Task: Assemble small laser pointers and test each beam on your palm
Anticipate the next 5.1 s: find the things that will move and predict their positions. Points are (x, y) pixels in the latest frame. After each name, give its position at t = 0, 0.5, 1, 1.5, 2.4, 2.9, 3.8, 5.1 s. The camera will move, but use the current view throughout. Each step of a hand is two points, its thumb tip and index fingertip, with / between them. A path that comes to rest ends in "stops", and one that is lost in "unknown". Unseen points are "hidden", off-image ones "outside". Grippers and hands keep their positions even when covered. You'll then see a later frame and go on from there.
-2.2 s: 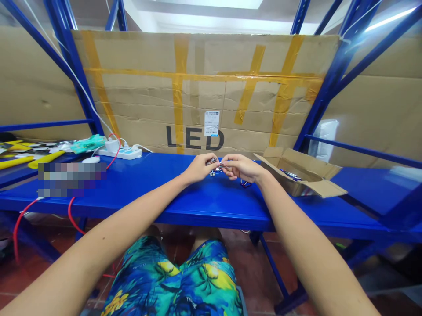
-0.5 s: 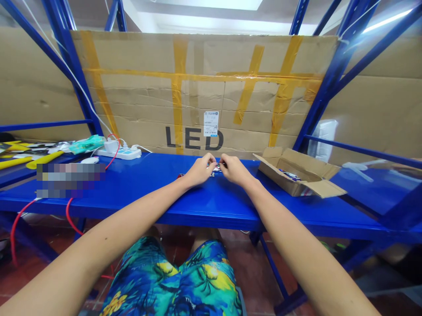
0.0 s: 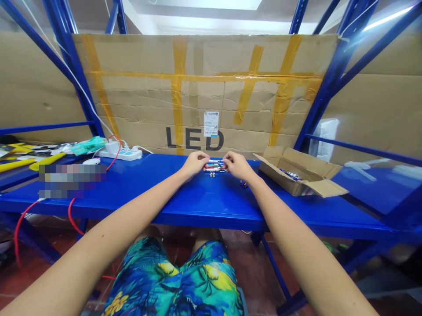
left hand: (210, 159)/(210, 159) (217, 155)/(217, 156) (196, 138)/(213, 149) (194, 138)/(213, 152) (196, 140)/(213, 153) (195, 140)/(214, 153) (196, 140)/(214, 153) (204, 143)/(215, 156)
right hand: (224, 161)/(224, 162) (216, 163)/(220, 171) stops

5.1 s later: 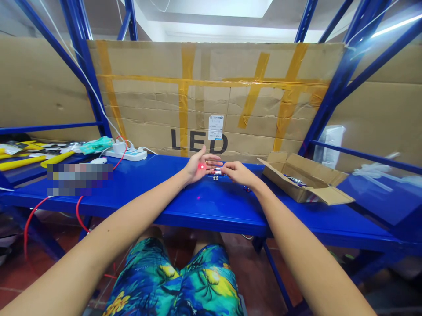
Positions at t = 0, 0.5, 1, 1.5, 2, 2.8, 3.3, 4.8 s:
purple laser pointer: hidden (184, 182) hidden hidden hidden (186, 178) (198, 177) (225, 168)
left hand: (208, 146)/(220, 159) (215, 163)/(215, 162) (213, 163)/(216, 161) (212, 165)/(214, 166) (210, 163)/(213, 163) (187, 175)/(189, 177) (194, 178)/(198, 178) (208, 177)/(211, 179)
right hand: (219, 168)/(225, 175) (227, 164)/(225, 164) (228, 162)/(226, 164) (226, 167)/(224, 167) (226, 165)/(224, 167) (193, 181)/(184, 183) (195, 186)/(198, 183) (223, 174)/(223, 173)

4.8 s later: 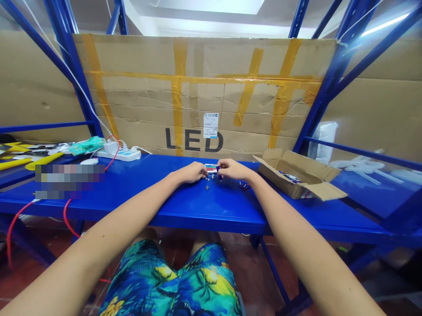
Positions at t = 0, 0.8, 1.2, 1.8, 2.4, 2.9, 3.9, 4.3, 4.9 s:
small silver button battery: (207, 187) (207, 187) (207, 187) (207, 187) (207, 187) (207, 187) (207, 187) (207, 187) (208, 166)
left hand: (203, 176)/(207, 178) (214, 168)/(215, 168) (214, 168)/(216, 169) (207, 178)/(208, 179) (212, 169)/(216, 169) (208, 180)/(209, 181) (213, 171)/(213, 168) (205, 188)/(207, 188) (208, 168)/(209, 168)

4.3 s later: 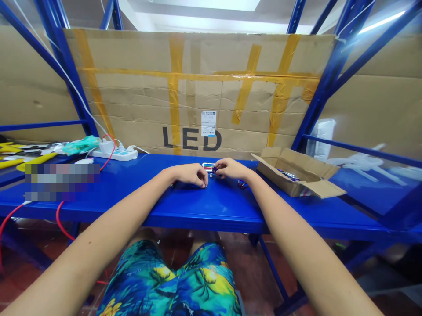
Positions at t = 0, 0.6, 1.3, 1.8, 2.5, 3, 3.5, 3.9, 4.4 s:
purple laser pointer: (218, 167) (218, 167) (214, 164) (215, 165) (213, 165) (213, 167) (213, 164) stops
small silver button battery: (205, 186) (206, 165) hidden hidden hidden hidden hidden hidden hidden
left hand: (203, 187)/(205, 187) (206, 167)/(207, 167) (208, 166)/(208, 167) (209, 168)/(209, 169) (210, 168)/(209, 169) (211, 169)/(211, 172) (210, 163)/(208, 168) stops
right hand: (216, 173)/(214, 172) (219, 170)/(217, 171) (213, 167)/(212, 168) (212, 169)/(214, 167) (211, 168)/(213, 169) (213, 170)/(213, 175) (212, 168)/(213, 167) (218, 164)/(214, 165) (216, 165)/(213, 167)

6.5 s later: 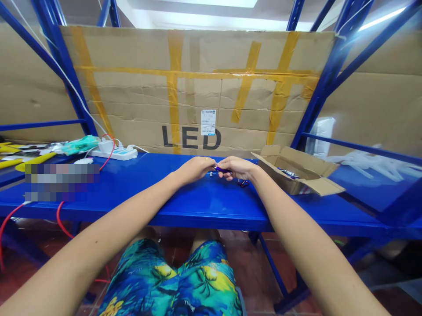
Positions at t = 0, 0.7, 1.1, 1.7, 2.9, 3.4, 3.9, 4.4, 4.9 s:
purple laser pointer: (220, 169) (203, 154) (208, 159) (214, 161) (214, 160) (214, 160) (213, 159) (209, 158) (214, 160)
left hand: (213, 168)/(214, 172) (201, 145)/(196, 146) (209, 156)/(209, 155) (212, 161)/(216, 159) (212, 161)/(216, 164) (212, 162)/(216, 162) (210, 159)/(213, 162) (211, 160)/(208, 158) (217, 158)/(212, 162)
right hand: (215, 166)/(216, 169) (234, 181)/(235, 179) (216, 164)/(220, 163) (216, 160)/(219, 162) (217, 162)/(215, 165) (218, 163)/(216, 164) (217, 162)/(214, 164) (218, 164)/(217, 159) (213, 159)/(216, 167)

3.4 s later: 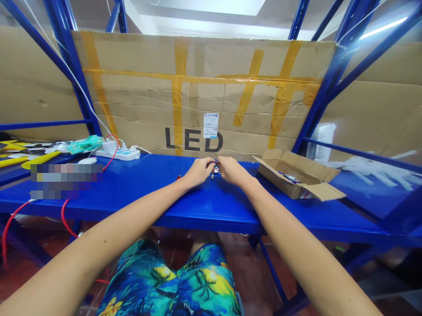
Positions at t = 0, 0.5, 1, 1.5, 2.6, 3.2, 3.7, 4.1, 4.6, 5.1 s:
left hand: (214, 164)/(218, 165) (212, 161)/(215, 164) (213, 163)/(210, 160) (220, 161)/(215, 164) (192, 140)/(210, 151) (194, 141)/(211, 153) stops
right hand: (220, 166)/(217, 167) (219, 164)/(216, 166) (220, 166)/(219, 161) (216, 162)/(218, 170) (217, 159)/(225, 168) stops

